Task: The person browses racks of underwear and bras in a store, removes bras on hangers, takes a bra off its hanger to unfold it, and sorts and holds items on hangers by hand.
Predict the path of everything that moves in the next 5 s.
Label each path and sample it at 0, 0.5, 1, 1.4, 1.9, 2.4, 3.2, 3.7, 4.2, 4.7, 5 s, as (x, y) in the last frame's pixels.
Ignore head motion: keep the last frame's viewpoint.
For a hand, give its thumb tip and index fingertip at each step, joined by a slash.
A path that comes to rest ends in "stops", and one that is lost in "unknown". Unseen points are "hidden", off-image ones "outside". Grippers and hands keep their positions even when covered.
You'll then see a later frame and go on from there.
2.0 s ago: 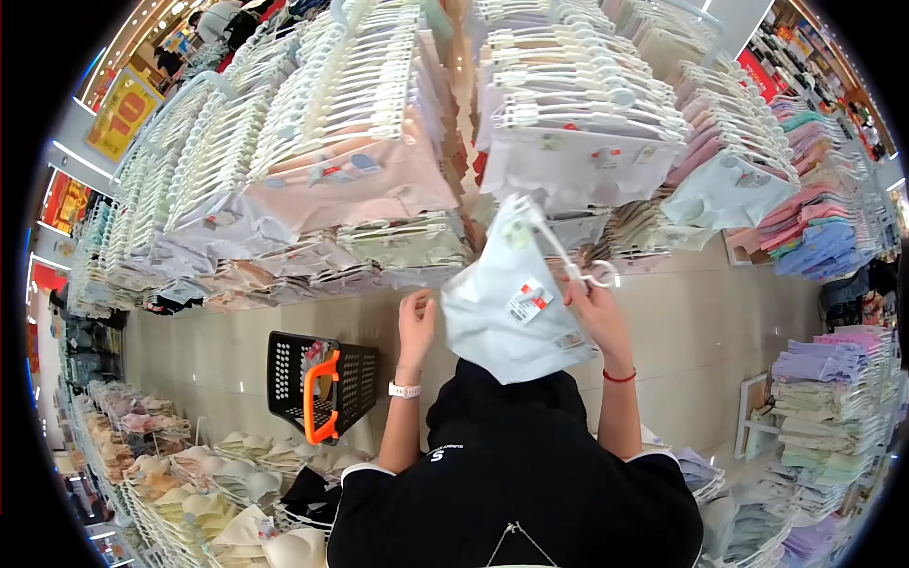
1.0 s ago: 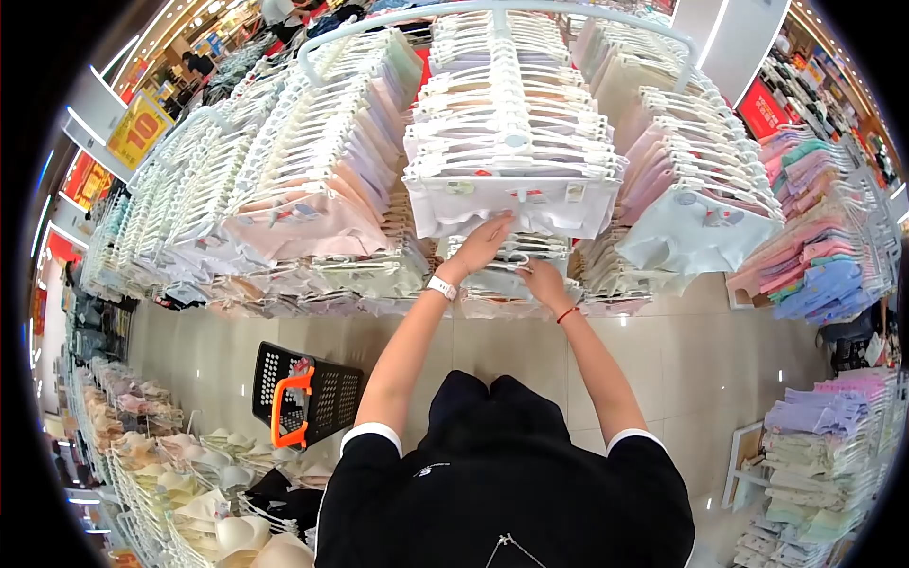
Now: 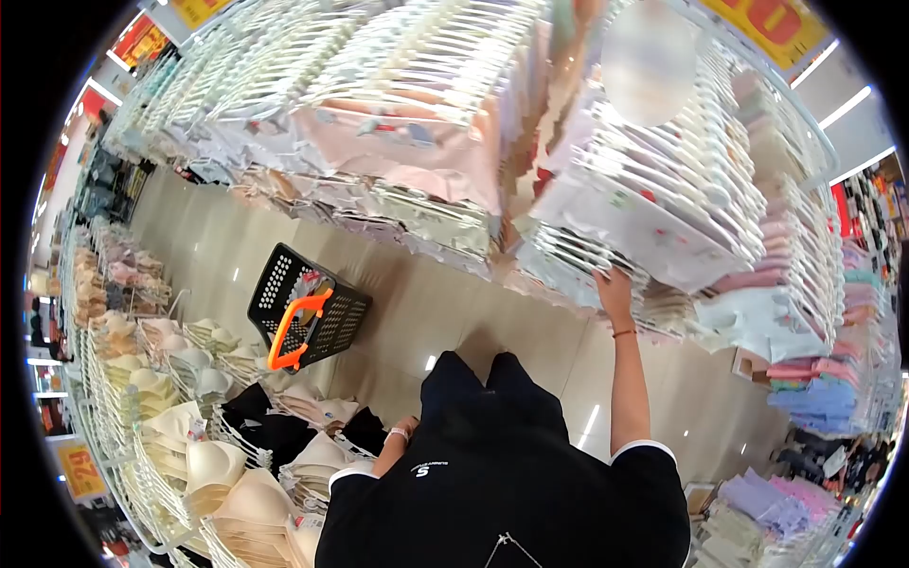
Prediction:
black shopping basket with orange handle: (307, 308) (307, 308) (307, 308) (291, 306) (261, 311) (261, 311) (260, 307) (264, 298) (239, 289) (225, 281) (220, 274)
left hand: (423, 423)/(421, 424) (387, 385)/(387, 387) (371, 408)/(374, 410) (382, 388)/(391, 388) (418, 396)/(423, 397) (368, 421)/(376, 416) (328, 389)/(336, 391) (272, 346)/(277, 345) (200, 365)/(194, 373) (197, 340)/(194, 342) (190, 334)/(190, 336)
right hand: (594, 273)/(602, 272) (531, 313)/(533, 311) (382, 280)/(387, 277) (280, 297)/(283, 300) (195, 395)/(206, 404) (178, 394)/(183, 410) (244, 359)/(244, 351) (245, 317)/(257, 304) (221, 301)/(232, 289) (202, 292)/(213, 280) (194, 285)/(204, 276)

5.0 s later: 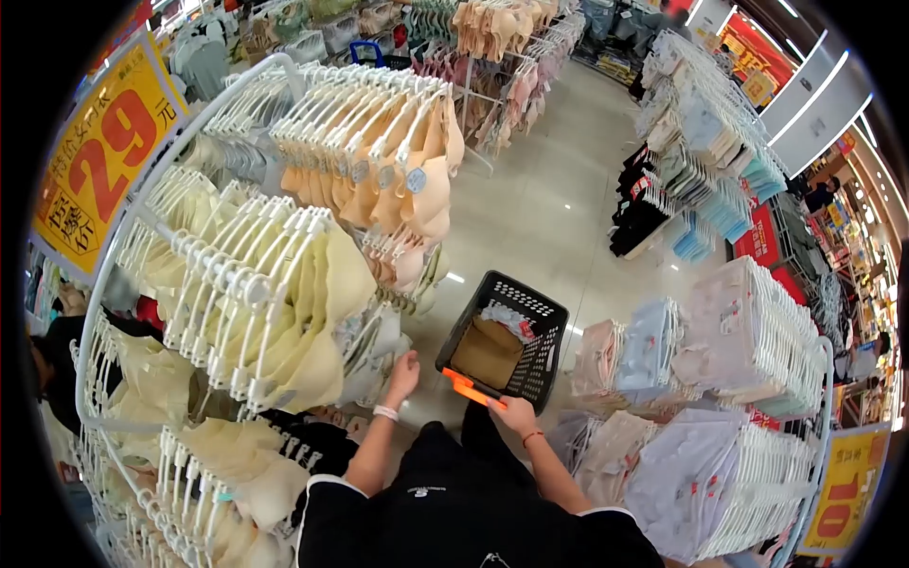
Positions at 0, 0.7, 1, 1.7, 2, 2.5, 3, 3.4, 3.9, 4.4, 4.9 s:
black shopping basket with orange handle: (504, 341) (527, 305) (534, 284) (536, 265) stops
cream bra on white hanger: hidden (425, 256) (436, 236) (431, 232) (452, 228) (522, 232) (493, 259) (477, 284) (474, 354) (450, 374) (473, 356)
left hand: (417, 363)/(414, 352) (435, 292)/(432, 283) (424, 253)/(416, 240) (423, 253)/(418, 250) (458, 244)/(455, 248) (523, 242)/(517, 243) (480, 290)/(482, 294) (441, 325)/(424, 322) (445, 366)/(459, 354) (468, 375)/(442, 373) (466, 357)/(460, 355)
right hand: (489, 401)/(502, 408) (526, 338)/(531, 349) (537, 313)/(542, 327) (545, 288)/(549, 302) (541, 291)/(542, 307) (539, 245)/(527, 253) (525, 247)/(503, 255) (510, 288)/(494, 272) (502, 364)/(476, 344) (473, 370)/(463, 351) (483, 303)/(473, 285)

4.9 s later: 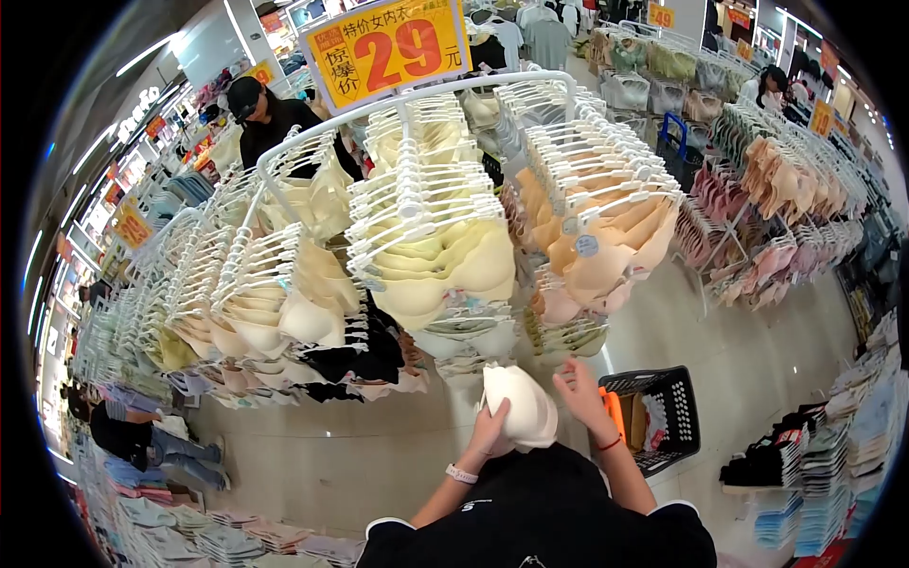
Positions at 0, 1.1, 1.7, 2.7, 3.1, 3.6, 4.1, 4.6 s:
cream bra on white hanger: (516, 409) (495, 421) (516, 412) (519, 408) (523, 409) (522, 391) (505, 384) (525, 349)
left hand: (506, 401)/(508, 398) (487, 416)/(488, 406) (505, 398)/(505, 393) (512, 395)/(510, 381) (515, 388)/(512, 377) (532, 394)/(518, 361) (511, 395)/(502, 357) (535, 351)/(521, 339)
right hand: (555, 379)/(566, 362) (493, 417)/(493, 402) (521, 411)/(524, 392) (530, 387)/(530, 379) (531, 374)/(524, 379) (531, 381)/(540, 338) (515, 384)/(520, 373) (539, 345)/(540, 335)

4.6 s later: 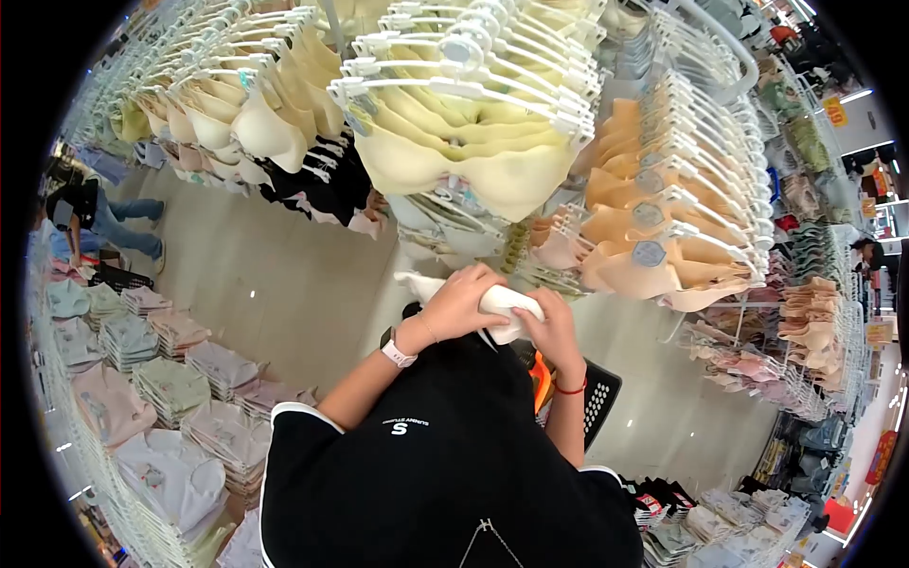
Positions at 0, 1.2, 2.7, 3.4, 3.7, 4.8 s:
cream bra on white hanger: (497, 305) (409, 374) (445, 396) (407, 374) (359, 345) (413, 377)
left hand: (507, 317)/(500, 290) (409, 360)/(412, 356) (459, 421)/(465, 404) (424, 401)/(434, 382) (372, 354)/(388, 337) (428, 383)/(439, 369)
right hand: (515, 311)/(524, 300) (440, 367)/(440, 369) (473, 425)/(482, 412) (439, 407)/(451, 382) (388, 383)/(382, 358) (440, 409)/(456, 393)

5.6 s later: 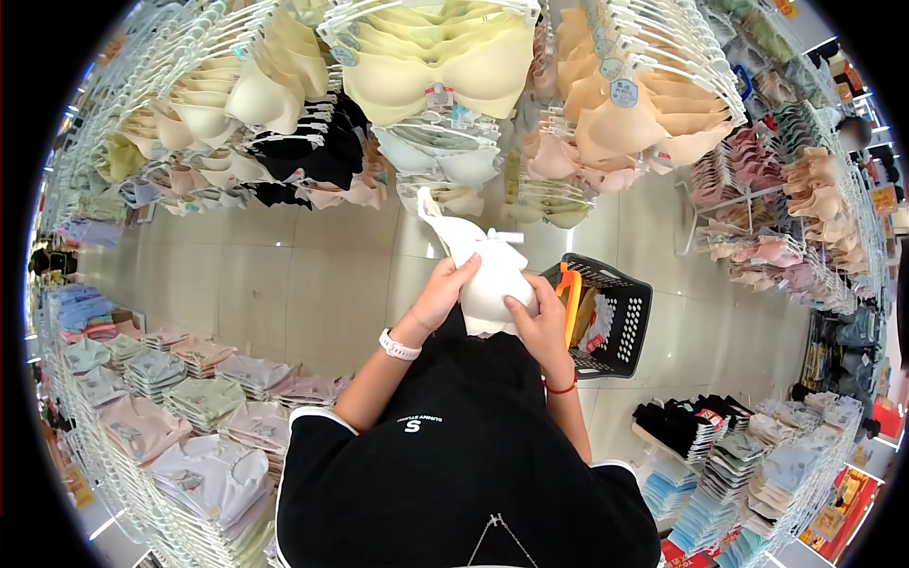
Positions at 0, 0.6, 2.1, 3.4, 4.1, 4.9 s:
cream bra on white hanger: (484, 271) (414, 249) (526, 274) (368, 214) (399, 191) (524, 280)
left hand: (475, 255)/(492, 260) (414, 255)/(433, 244) (527, 284)/(520, 296) (414, 245)/(428, 239) (368, 277)/(383, 271) (481, 278)/(498, 276)
right hand: (506, 301)/(521, 272) (444, 258)/(455, 254) (547, 280)/(551, 275) (465, 244)/(450, 241) (410, 253)/(404, 250) (626, 330)/(613, 335)

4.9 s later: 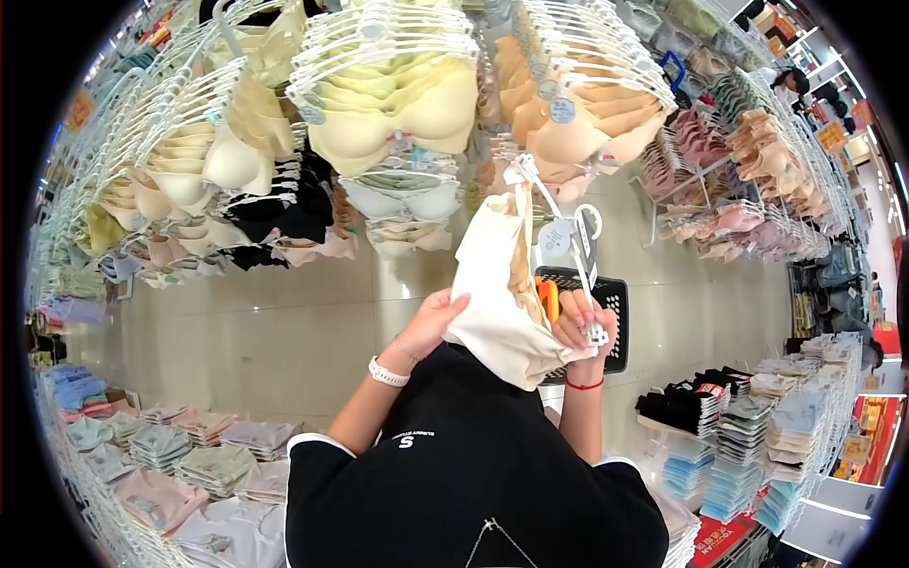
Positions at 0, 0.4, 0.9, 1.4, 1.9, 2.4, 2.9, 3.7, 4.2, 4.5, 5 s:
cream bra on white hanger: (504, 291) (516, 293) (509, 272) (454, 273) (439, 239) (495, 218) (550, 184) hidden hidden hidden (543, 182)
left hand: (466, 297)/(481, 294) (483, 301)/(468, 278) (478, 297)/(477, 294) (415, 284)/(420, 270) (346, 241)/(346, 224) (404, 289)/(401, 282) (470, 260)/(460, 255) (481, 264)/(475, 262) (477, 269)/(469, 267) (472, 270)/(465, 268) (474, 277)/(466, 278)
right hand: (601, 313)/(591, 320) (568, 333)/(558, 335) (499, 326)/(497, 317) (454, 271)/(452, 262) (480, 235)/(479, 232) (545, 198)/(542, 201) (580, 173)/(585, 165) unknown

